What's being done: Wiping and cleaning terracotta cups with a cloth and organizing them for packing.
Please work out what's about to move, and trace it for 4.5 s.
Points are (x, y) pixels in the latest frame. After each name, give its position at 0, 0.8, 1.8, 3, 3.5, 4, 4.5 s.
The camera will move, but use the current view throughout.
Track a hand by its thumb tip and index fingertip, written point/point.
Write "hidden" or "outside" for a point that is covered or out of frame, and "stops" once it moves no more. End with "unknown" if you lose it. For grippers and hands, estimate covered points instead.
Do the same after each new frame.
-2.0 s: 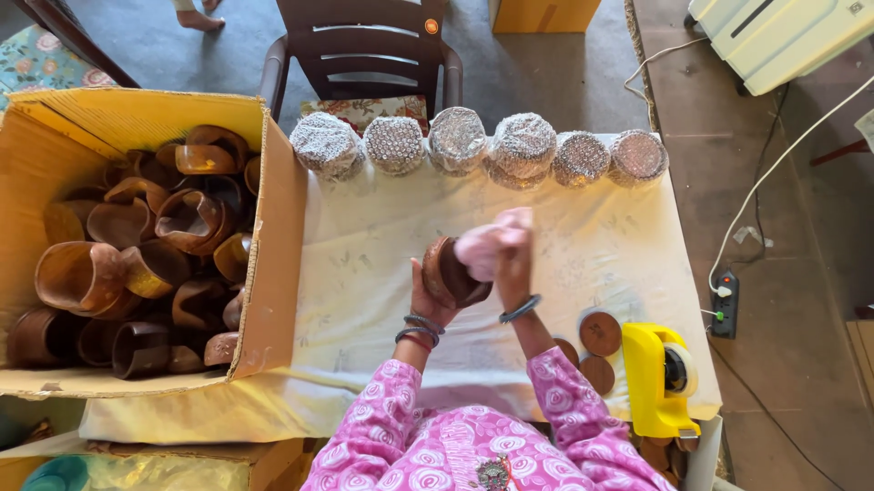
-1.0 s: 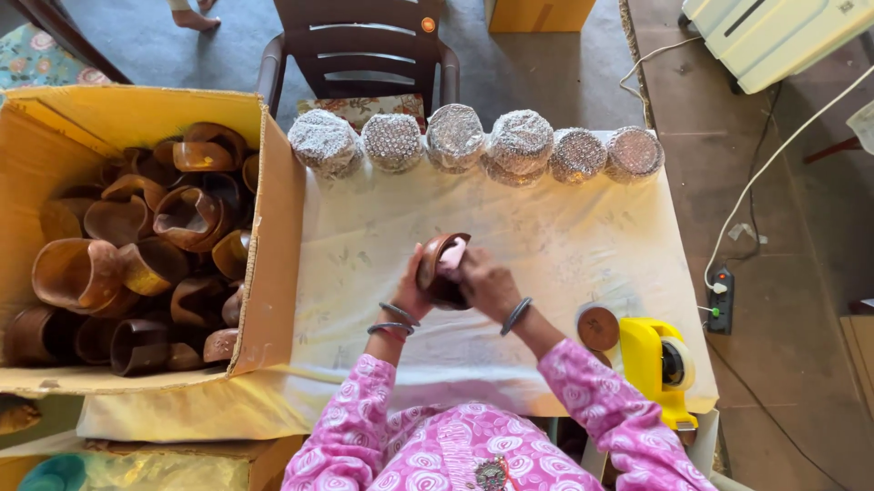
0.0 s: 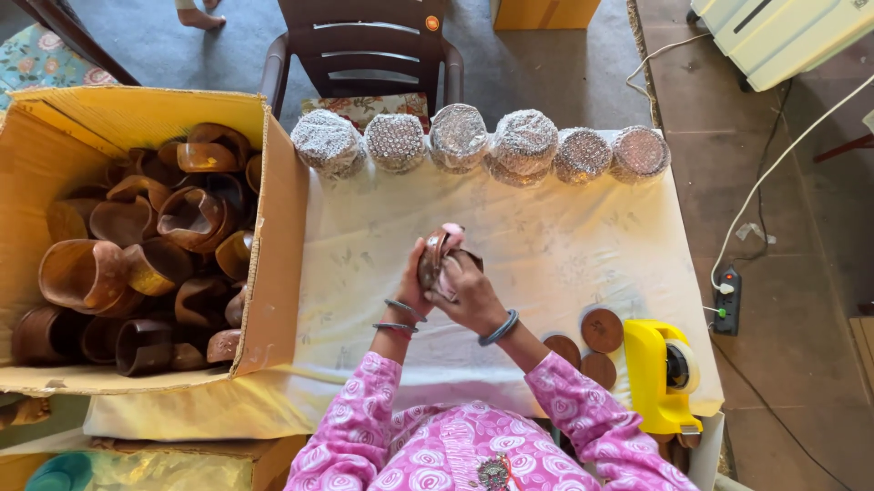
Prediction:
brown notched cup: (445, 266) (447, 269) (456, 256) (490, 233) stops
pink cloth: (448, 254) hidden (575, 295) (521, 307) (548, 321) (511, 308) (534, 315)
left hand: (424, 246)/(453, 237) (437, 268)/(442, 230) (425, 240)/(443, 238) (513, 298)/(513, 281) (532, 314)/(530, 295) (518, 299)/(512, 292) (533, 315)/(535, 288)
right hand: (433, 287)/(441, 256) (448, 287)/(441, 274) (569, 316)/(576, 302) (515, 318)/(542, 293) (545, 330)/(572, 314) (639, 433)/(644, 436) (654, 410)/(675, 406)

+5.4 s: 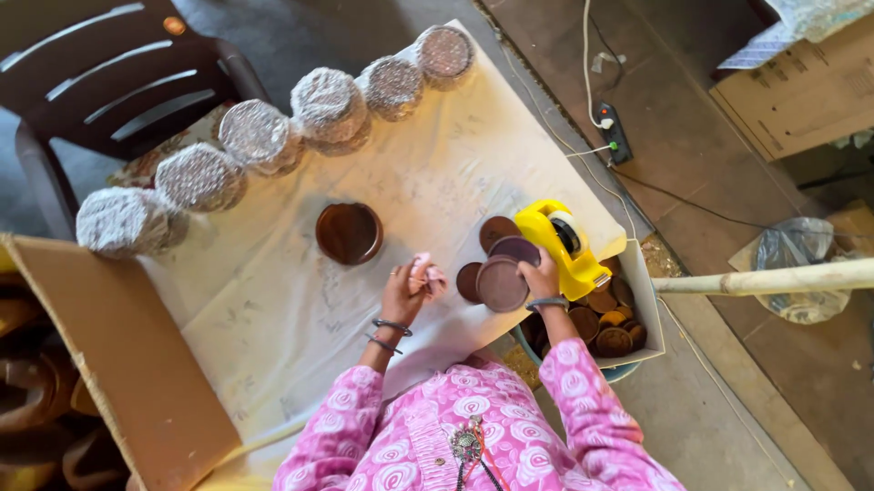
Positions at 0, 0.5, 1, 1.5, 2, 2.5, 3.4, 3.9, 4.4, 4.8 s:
pink cloth: (425, 276) (462, 288) (534, 309) (454, 273) (356, 277) (331, 298) (347, 284) (315, 284) (360, 235) (445, 213)
brown round coaster: (501, 284) (486, 270) (488, 282) (447, 283) hidden hidden (344, 314) (284, 317) (298, 316) (336, 294)
dark brown round coaster: (515, 256) (496, 266) stops
left hand: (427, 288)/(420, 257) (465, 289)/(471, 289) (472, 287)/(468, 298) (433, 281)/(431, 289) (363, 279)/(361, 279) (315, 281)/(331, 255) (320, 292)/(338, 277) (267, 300)/(288, 268) (280, 304)/(298, 286) (326, 279)/(340, 269)
right hand: (522, 264)/(526, 249) (460, 314)/(468, 279) (526, 303)/(539, 287) (452, 288)/(461, 260) (362, 280)/(350, 268) (339, 304)/(331, 286) (342, 291)/(338, 270) (324, 302)/(315, 285) (359, 241)/(359, 226) (384, 256)/(385, 256)

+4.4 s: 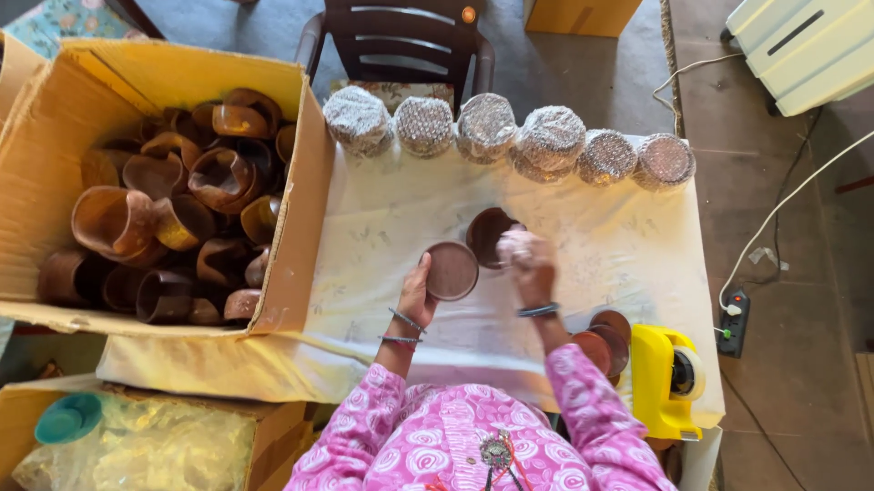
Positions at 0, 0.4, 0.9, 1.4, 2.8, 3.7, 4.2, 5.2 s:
pink cloth: (516, 247) (587, 278) (587, 278) (574, 276) (575, 270) (431, 267) (439, 256) (462, 257)
brown round coaster: (449, 271) (479, 276) (503, 234) (495, 238) stops
reddish-brown round coaster: (591, 352) (591, 352) hidden hidden (442, 296) hidden hidden (439, 281)
left hand: (424, 254)/(440, 251) (461, 261)/(471, 262) (440, 283)/(449, 286) (428, 296)/(439, 299) (412, 271)/(450, 263) (406, 263)/(436, 253) (407, 260)/(435, 256) (417, 259)/(448, 247)
right hand: (512, 251)/(520, 240) (513, 276)/(510, 277) (523, 229)/(528, 231) (579, 271)/(578, 267) (542, 286)/(561, 258) (419, 298)/(417, 275) (419, 279)/(423, 258) (449, 268)/(460, 248)

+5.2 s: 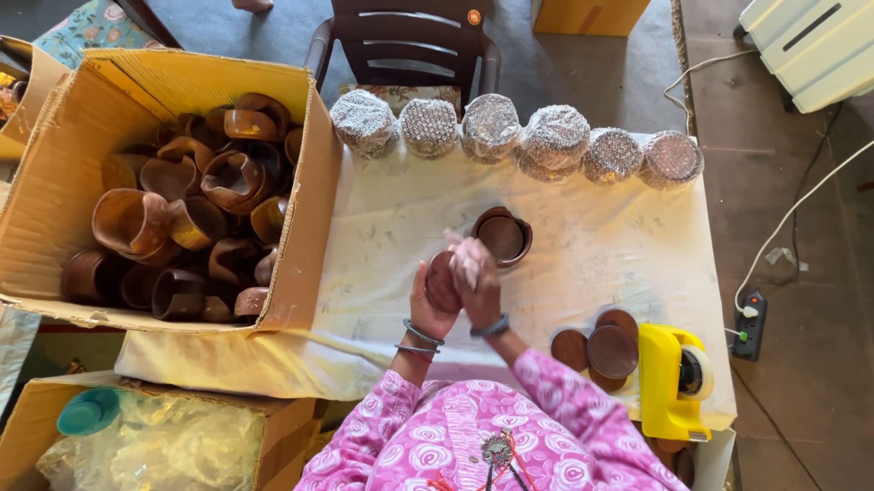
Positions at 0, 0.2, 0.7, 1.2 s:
pink cloth: (464, 259) (451, 278) (468, 285) (439, 289)
right hand: (452, 270)/(463, 250) (427, 300)/(428, 280) (463, 277)/(460, 268) (431, 287)/(436, 266)

